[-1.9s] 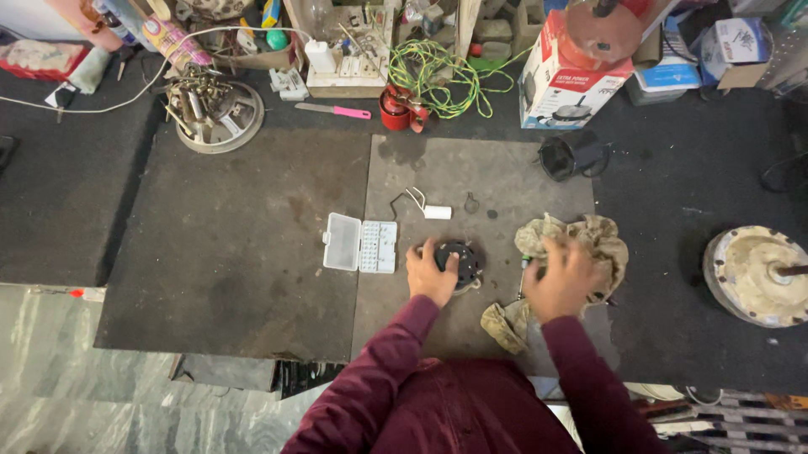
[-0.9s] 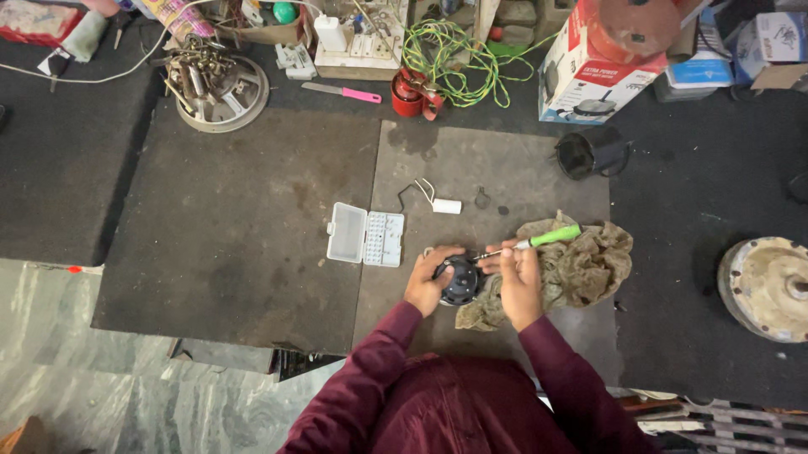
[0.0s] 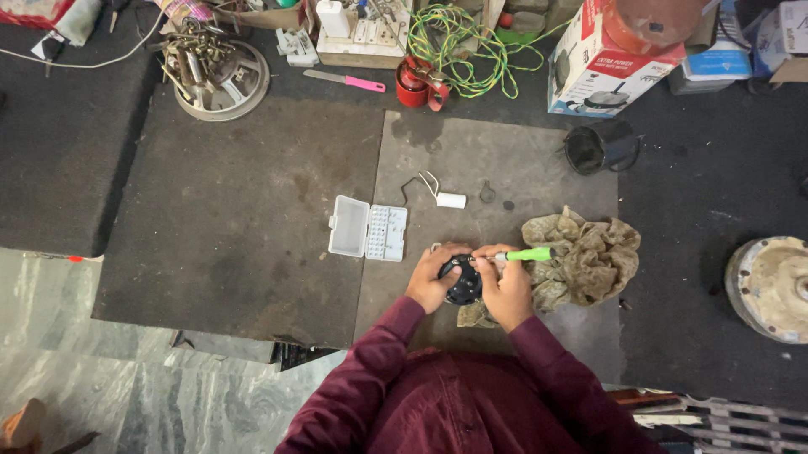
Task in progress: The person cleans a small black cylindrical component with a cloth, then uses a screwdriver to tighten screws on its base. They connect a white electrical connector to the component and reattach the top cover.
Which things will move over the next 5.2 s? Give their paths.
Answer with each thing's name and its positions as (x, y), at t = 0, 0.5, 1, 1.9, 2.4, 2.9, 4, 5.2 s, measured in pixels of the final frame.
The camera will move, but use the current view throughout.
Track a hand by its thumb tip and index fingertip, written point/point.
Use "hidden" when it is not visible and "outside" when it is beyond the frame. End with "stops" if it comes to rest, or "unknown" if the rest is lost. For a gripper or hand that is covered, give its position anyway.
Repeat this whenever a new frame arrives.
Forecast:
black round motor base: (461, 279) (464, 279) (461, 278) (464, 280) (465, 278) (465, 271) (476, 263) (475, 261)
green-handled screwdriver: (505, 256) (512, 240) (503, 272) (515, 235) (502, 224) (485, 239) (466, 228) (466, 228)
black cylindrical cover: (598, 146) (598, 146) (598, 146) (598, 146) (598, 146) (598, 146) (598, 146) (546, 188)
left hand: (457, 272)/(467, 251) (458, 272)/(467, 251) (457, 271)/(465, 250) (459, 272)/(465, 250) (459, 272)/(468, 250) (458, 262)/(465, 244) (478, 243)/(471, 202) (473, 244)/(460, 214)
right hand: (481, 260)/(488, 252) (483, 253)/(490, 244) (479, 268)/(485, 264) (489, 250)/(491, 242) (505, 248)/(502, 239) (496, 270)/(504, 248) (479, 222)/(487, 206) (564, 201)/(561, 189)

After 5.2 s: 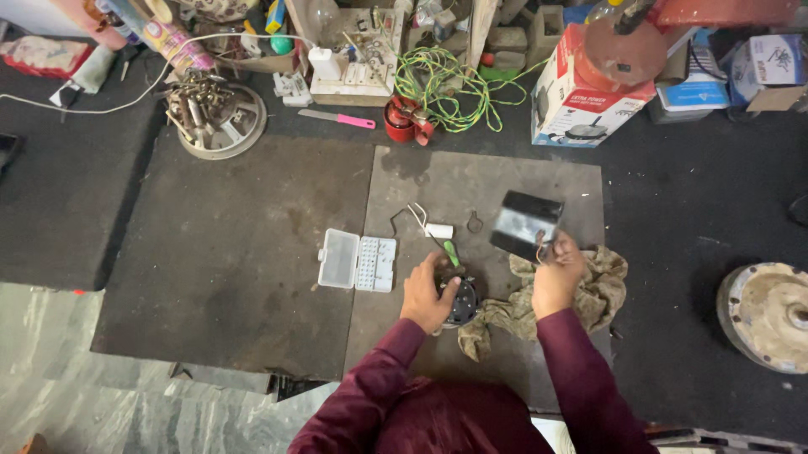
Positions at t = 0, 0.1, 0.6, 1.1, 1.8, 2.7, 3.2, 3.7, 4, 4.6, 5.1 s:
black round motor base: (458, 300) (457, 302) (444, 306) (448, 320) stops
black cylindrical cover: (526, 227) (521, 235) (510, 251) (493, 276) (469, 246) stops
white capacitor with wires: (439, 231) (439, 231) (439, 231) (439, 231) (439, 231) (439, 231) (439, 231) (424, 227) (426, 229) (466, 286) (464, 305)
left hand: (455, 283)/(442, 254) (453, 286)/(431, 250) (438, 297)/(439, 279) (445, 294)/(434, 265) (446, 284)/(444, 254) (438, 268)/(439, 254) (427, 259)/(430, 258) (422, 257)/(428, 256) (420, 256)/(423, 257) (426, 258)/(433, 254) (433, 262)/(437, 259)
right hand: (544, 240)/(541, 229) (538, 243)/(536, 236) (521, 272)/(525, 271) (483, 268)/(489, 258) (443, 277)/(439, 257) (454, 267)/(467, 234) (449, 266)/(447, 252) (415, 233)/(416, 222) (419, 236)/(427, 225) (457, 268)/(446, 262) (456, 279)/(456, 279)

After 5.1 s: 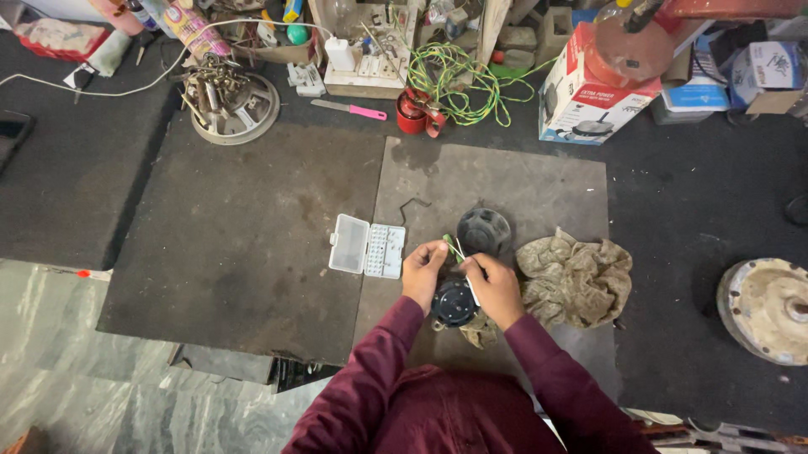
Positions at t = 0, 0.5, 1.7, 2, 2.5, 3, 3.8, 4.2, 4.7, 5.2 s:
white capacitor with wires: (473, 289) hidden (473, 268) (473, 270) (472, 272) (473, 272) (477, 277) stops
left hand: (443, 248)/(446, 246) (456, 257)/(456, 256) (463, 259)/(461, 254) (462, 261)/(460, 256) (461, 263)/(463, 257) (462, 263)/(462, 258) (461, 267)/(467, 261) (456, 257)/(454, 253) (449, 256)/(454, 256) (457, 270)/(465, 256)
right hand: (467, 262)/(466, 263) (467, 262)/(451, 249) (479, 260)/(478, 242) (470, 263)/(473, 253) (474, 256)/(477, 266) (475, 264)/(476, 256) (480, 269)/(476, 257) (478, 267)/(476, 258) (479, 263)/(473, 256) (478, 257)/(475, 248)

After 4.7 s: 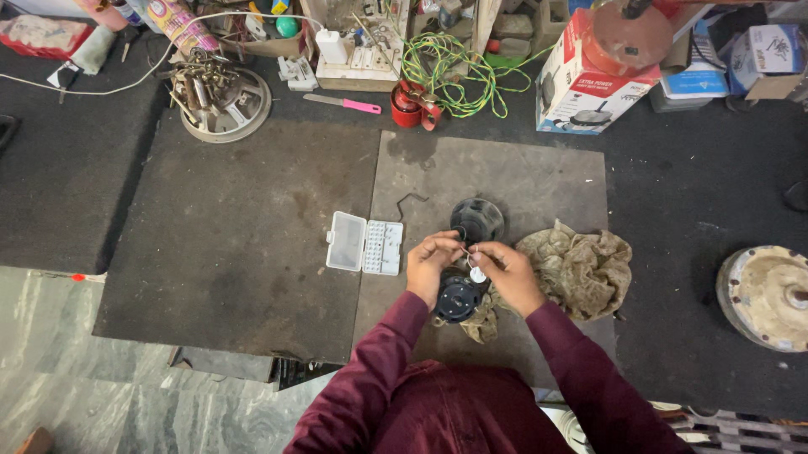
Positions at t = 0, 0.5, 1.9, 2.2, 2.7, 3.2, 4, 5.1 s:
left hand: (448, 251)/(453, 250) (456, 265)/(464, 250) (464, 256)/(466, 248) (465, 256)/(466, 248) (466, 252)/(465, 247) (467, 254)/(468, 247) (470, 258)/(474, 253) (460, 263)/(472, 257)
right hand: (478, 257)/(472, 250) (477, 251)/(474, 241) (478, 255)/(474, 241) (474, 257)/(468, 235) (477, 255)/(473, 247) (479, 252)/(474, 245) (482, 259)/(490, 262) (484, 263)/(479, 264)

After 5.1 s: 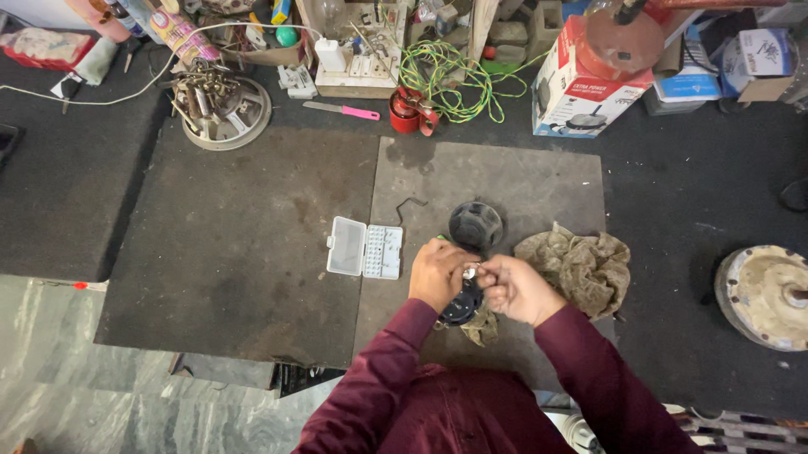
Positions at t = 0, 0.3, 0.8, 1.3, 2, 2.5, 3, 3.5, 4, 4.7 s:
white capacitor with wires: (470, 272) (469, 273) (474, 275) (473, 274) (475, 277) (476, 275) (480, 274) (496, 283) (502, 278) (479, 301)
left hand: (461, 266)/(473, 260) (466, 263)/(471, 259) (465, 270)/(477, 263) (467, 267)/(472, 263) (468, 270)/(473, 266) (466, 273)/(475, 271) (479, 263)/(481, 257) (453, 289)/(444, 266) (460, 306)/(452, 273) (452, 320)/(448, 274)
right hand: (485, 266)/(480, 268) (485, 267)/(487, 254) (490, 269)/(486, 271) (482, 268)/(487, 263) (485, 271)/(486, 264) (489, 272)/(485, 281) (474, 282)/(479, 257) (494, 286)/(494, 260) (505, 280)/(510, 258) (483, 298)/(482, 283)

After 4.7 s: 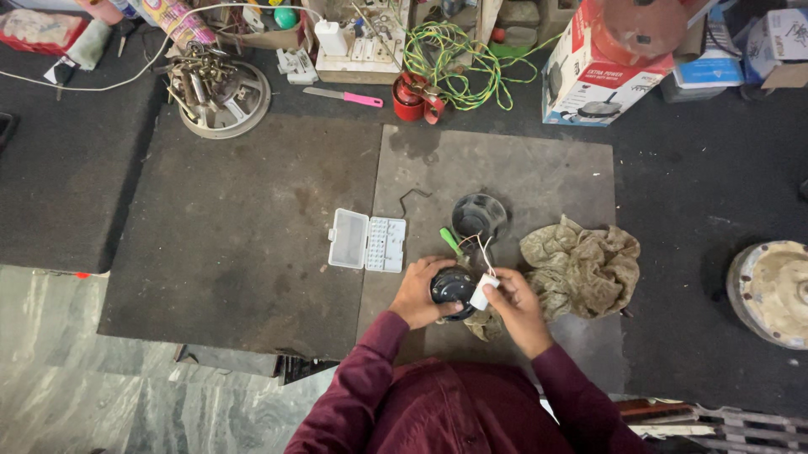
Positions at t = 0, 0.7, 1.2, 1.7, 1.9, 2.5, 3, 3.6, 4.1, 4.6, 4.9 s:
black round motor base: (453, 293) (458, 276) (455, 292) (460, 292) (460, 292) (459, 293) (462, 291) (463, 295) stops
black cylindrical cover: (480, 218) (480, 218) (480, 218) (480, 218) (480, 218) (480, 218) (480, 218) (498, 219) (543, 208) stops
white capacitor with wires: (485, 291) (487, 278) (479, 288) (473, 293) stops
left hand: (457, 311)/(453, 264) (460, 274)/(457, 246) (455, 295)/(460, 266) (458, 295)/(470, 270) (470, 291)/(471, 269) (472, 288)/(464, 273) (474, 277)/(465, 270) (475, 279)/(465, 273) (469, 276)/(459, 272) (474, 280)/(463, 273) (474, 281)/(465, 274)
right hand: (489, 288)/(488, 273) (498, 274)/(494, 263) (481, 282)/(477, 270) (471, 291)/(481, 271) (479, 287)/(486, 280) (498, 288)/(501, 267) (504, 289)/(499, 274) (492, 249)/(503, 236) (542, 248)/(544, 228) (485, 241)/(480, 218) (481, 232)/(479, 204)

